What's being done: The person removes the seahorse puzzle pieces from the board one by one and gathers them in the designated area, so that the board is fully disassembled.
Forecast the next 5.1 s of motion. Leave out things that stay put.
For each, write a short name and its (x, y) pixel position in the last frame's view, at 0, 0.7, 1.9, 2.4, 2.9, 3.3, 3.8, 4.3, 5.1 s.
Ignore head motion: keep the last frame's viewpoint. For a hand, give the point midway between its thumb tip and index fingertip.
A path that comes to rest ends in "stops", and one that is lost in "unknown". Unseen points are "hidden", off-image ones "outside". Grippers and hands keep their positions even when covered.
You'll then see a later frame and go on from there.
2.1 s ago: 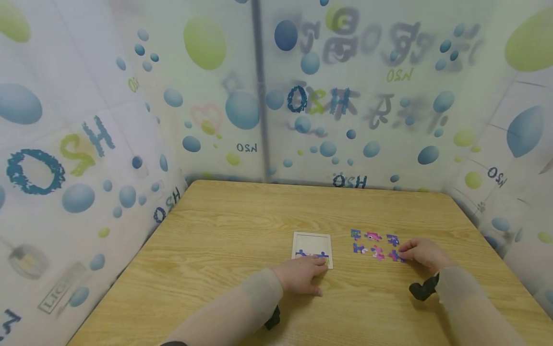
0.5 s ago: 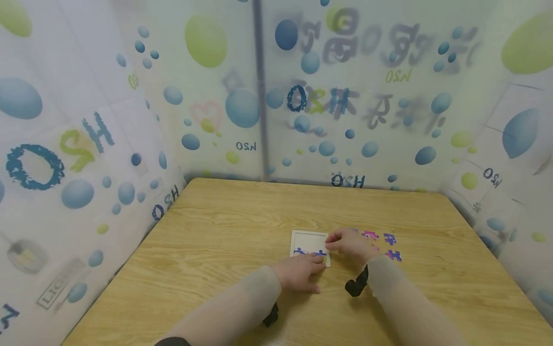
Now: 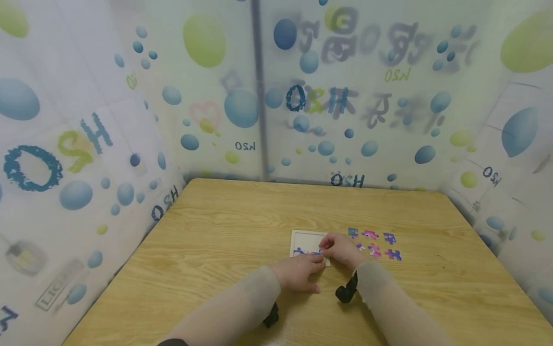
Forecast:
left hand: (318, 278) (314, 278) (297, 282) stops
right hand: (317, 251) (317, 251) (314, 250) (295, 248) (292, 253) stops

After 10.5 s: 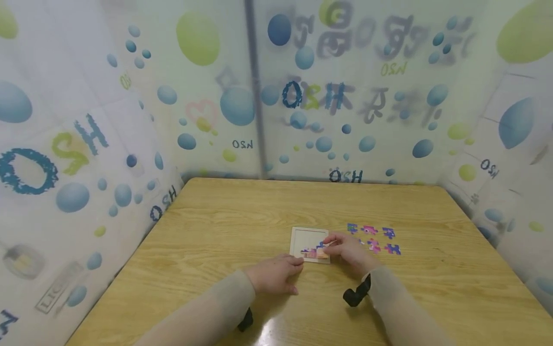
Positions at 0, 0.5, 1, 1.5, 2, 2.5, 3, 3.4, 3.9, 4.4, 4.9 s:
blue and peach corner puzzle piece: (322, 251) (347, 252) (360, 261) stops
right hand: (318, 246) (343, 249) (356, 257) (358, 256) (330, 245) (304, 250) (302, 253) stops

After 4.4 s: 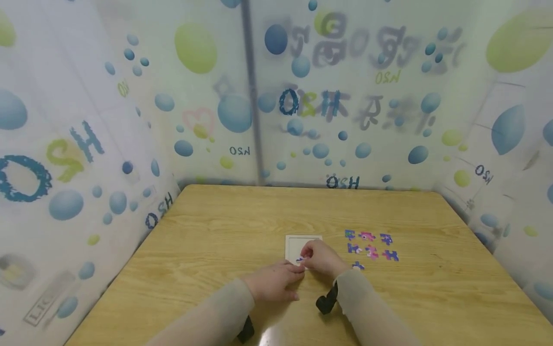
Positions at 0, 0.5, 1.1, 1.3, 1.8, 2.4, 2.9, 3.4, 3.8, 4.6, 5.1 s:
pink and blue edge puzzle piece: (302, 260) (302, 259) (302, 260) (302, 260) (303, 261) (303, 260) (307, 255) (336, 251) (360, 255) (378, 270) (382, 271)
right hand: (298, 262) (299, 262) (299, 260) (299, 260) (299, 257) (299, 259) (303, 253) (331, 248) (356, 254) (376, 268) (369, 262)

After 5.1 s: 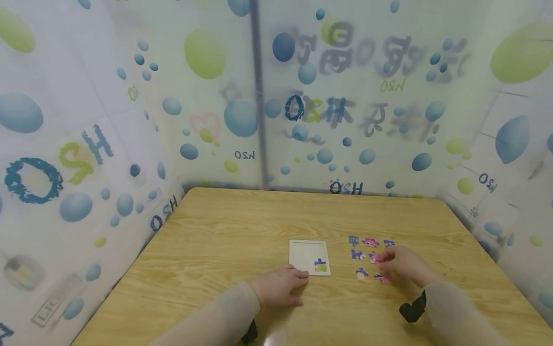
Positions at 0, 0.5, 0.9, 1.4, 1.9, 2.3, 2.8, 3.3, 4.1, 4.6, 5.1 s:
right hand: (374, 267) (328, 258) (313, 263) (314, 265) (314, 265) (315, 264) (314, 264) (314, 263) (317, 263) (317, 264) (317, 258)

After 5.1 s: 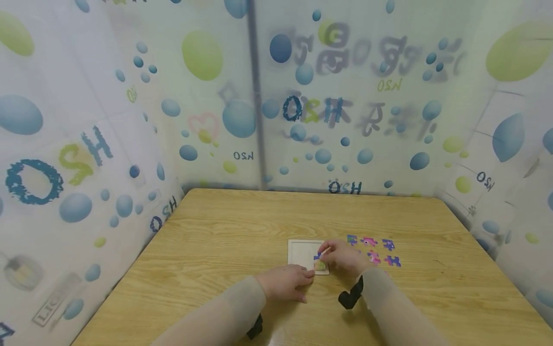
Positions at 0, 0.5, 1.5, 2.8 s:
blue and yellow-green corner puzzle piece: (320, 261) (342, 262) (401, 274) (404, 276)
right hand: (315, 257) (336, 257) (397, 270) (398, 269)

